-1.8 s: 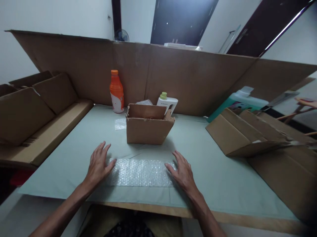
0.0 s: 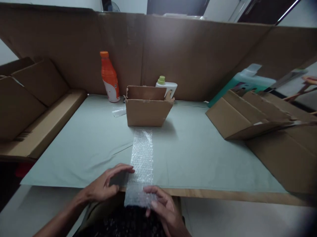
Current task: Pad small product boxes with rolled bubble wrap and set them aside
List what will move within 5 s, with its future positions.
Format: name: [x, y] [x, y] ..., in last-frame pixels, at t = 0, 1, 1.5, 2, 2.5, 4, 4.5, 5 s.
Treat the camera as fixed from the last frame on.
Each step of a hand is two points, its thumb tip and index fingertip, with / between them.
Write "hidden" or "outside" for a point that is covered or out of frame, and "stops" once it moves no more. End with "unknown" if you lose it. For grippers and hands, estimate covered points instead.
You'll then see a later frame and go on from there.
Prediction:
long bubble wrap strip: [141, 168] [141, 155] [144, 155] [146, 158] [143, 162] hidden [141, 96] [139, 94]
left hand: [119, 186]/[134, 169] [130, 179]/[136, 166] [132, 166]/[134, 158] [136, 162]/[137, 153] [137, 162]/[137, 152] [135, 119]/[140, 119] [135, 115]/[140, 115] [128, 109]/[128, 97]
right hand: [153, 200]/[144, 191] [147, 176]/[141, 175] [147, 178]/[142, 171] [147, 174]/[145, 165] [148, 172]/[147, 161] unknown

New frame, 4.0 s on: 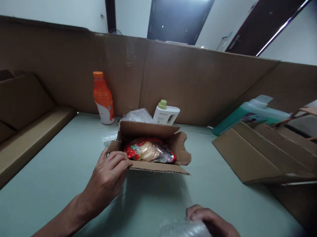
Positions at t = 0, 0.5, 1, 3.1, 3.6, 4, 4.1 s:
small cardboard box with cracker pack: [151, 150] [150, 148] [148, 142] outside outside stops
left hand: [125, 165]/[133, 164] [126, 159]/[133, 159] [117, 150]/[117, 134] [276, 222]/[263, 201] outside unknown

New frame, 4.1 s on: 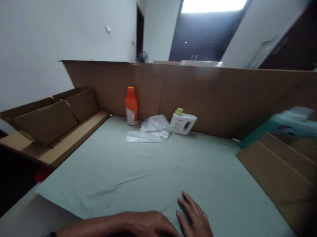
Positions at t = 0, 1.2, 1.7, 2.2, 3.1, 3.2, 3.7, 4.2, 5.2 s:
small cardboard box with red packets: [42, 122] [67, 139] [115, 162] [172, 150] [170, 151] [170, 150] [167, 149] [168, 149] [159, 144]
square bubble wrap sheet: [156, 122] [156, 122] [156, 122] [156, 122] [123, 125] [119, 130] [141, 183] [141, 183] [140, 180]
left hand: outside [57, 154]/[57, 159] [97, 178]/[100, 168] [143, 160]/[150, 145] [117, 128]/[112, 130] [112, 135]/[106, 137] outside [144, 154]/[146, 146] [125, 165]/[131, 162]
right hand: [181, 210]/[178, 199] [132, 173]/[133, 158] [135, 186]/[139, 166] [180, 173]/[186, 167] [179, 172]/[181, 168] [179, 171]/[181, 166] [177, 171]/[180, 164] [178, 172]/[180, 164] [158, 190]/[149, 182]

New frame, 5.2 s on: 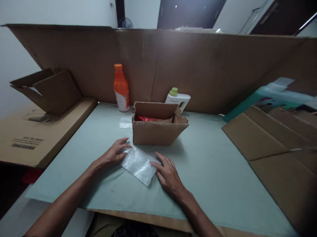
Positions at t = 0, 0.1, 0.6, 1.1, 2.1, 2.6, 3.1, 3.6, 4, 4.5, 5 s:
small cardboard box with red packets: [157, 127] [157, 127] [157, 127] [157, 127] [160, 137] [160, 127] [158, 124] stops
square bubble wrap sheet: [141, 164] [141, 168] [156, 179] [158, 179] [157, 178] [157, 178] [157, 178] [157, 178] [154, 174] [165, 177] [164, 175]
left hand: [124, 153]/[130, 149] [125, 152]/[125, 154] [139, 163]/[141, 144] [144, 163]/[143, 150] [138, 146]/[137, 145] [138, 140]/[138, 135] [138, 140]/[135, 126] [130, 182]/[133, 165] [122, 199]/[138, 181] [131, 196]/[146, 171] [144, 175]/[145, 172]
right hand: [159, 169]/[150, 164] [157, 167]/[152, 168] [175, 174]/[171, 175] [180, 166]/[181, 170] [172, 154]/[170, 153] [174, 144]/[174, 142] [178, 143]/[179, 135] [189, 190]/[185, 175] [182, 196]/[174, 194] [205, 196]/[198, 193] [191, 190]/[190, 179]

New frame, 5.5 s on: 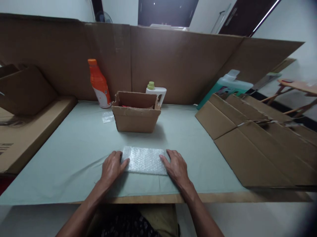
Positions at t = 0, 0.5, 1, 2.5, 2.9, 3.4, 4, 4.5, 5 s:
square bubble wrap sheet: [144, 161] [139, 163] [136, 165] [139, 168] [139, 169] [139, 175] [191, 125] [135, 121] [133, 121]
left hand: [125, 159]/[123, 158] [114, 165]/[116, 165] [126, 186]/[133, 184] [129, 168]/[132, 161] [127, 172]/[125, 161] [133, 174]/[135, 164] [124, 123]/[128, 121] [123, 121]/[127, 119] [123, 120]/[127, 117]
right hand: [162, 156]/[163, 153] [160, 158]/[156, 155] [158, 180]/[148, 165] [141, 177]/[138, 168] [139, 171]/[138, 165] [143, 175]/[139, 170] [179, 118]/[180, 114] [140, 114]/[138, 118] [136, 117]/[128, 119]

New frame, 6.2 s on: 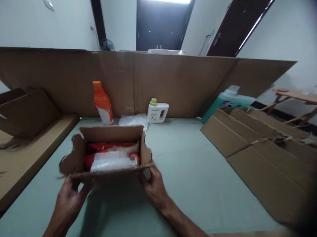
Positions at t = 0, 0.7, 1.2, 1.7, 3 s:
small cardboard box with red packets: [111, 157] [166, 157] [211, 140] [217, 139] [217, 139]
left hand: [93, 177]/[87, 175] [149, 165]/[145, 159] unknown
right hand: [141, 172]/[140, 159] [189, 177]/[188, 170] [217, 166]/[226, 156] [213, 169]/[218, 162] [209, 167]/[207, 166]

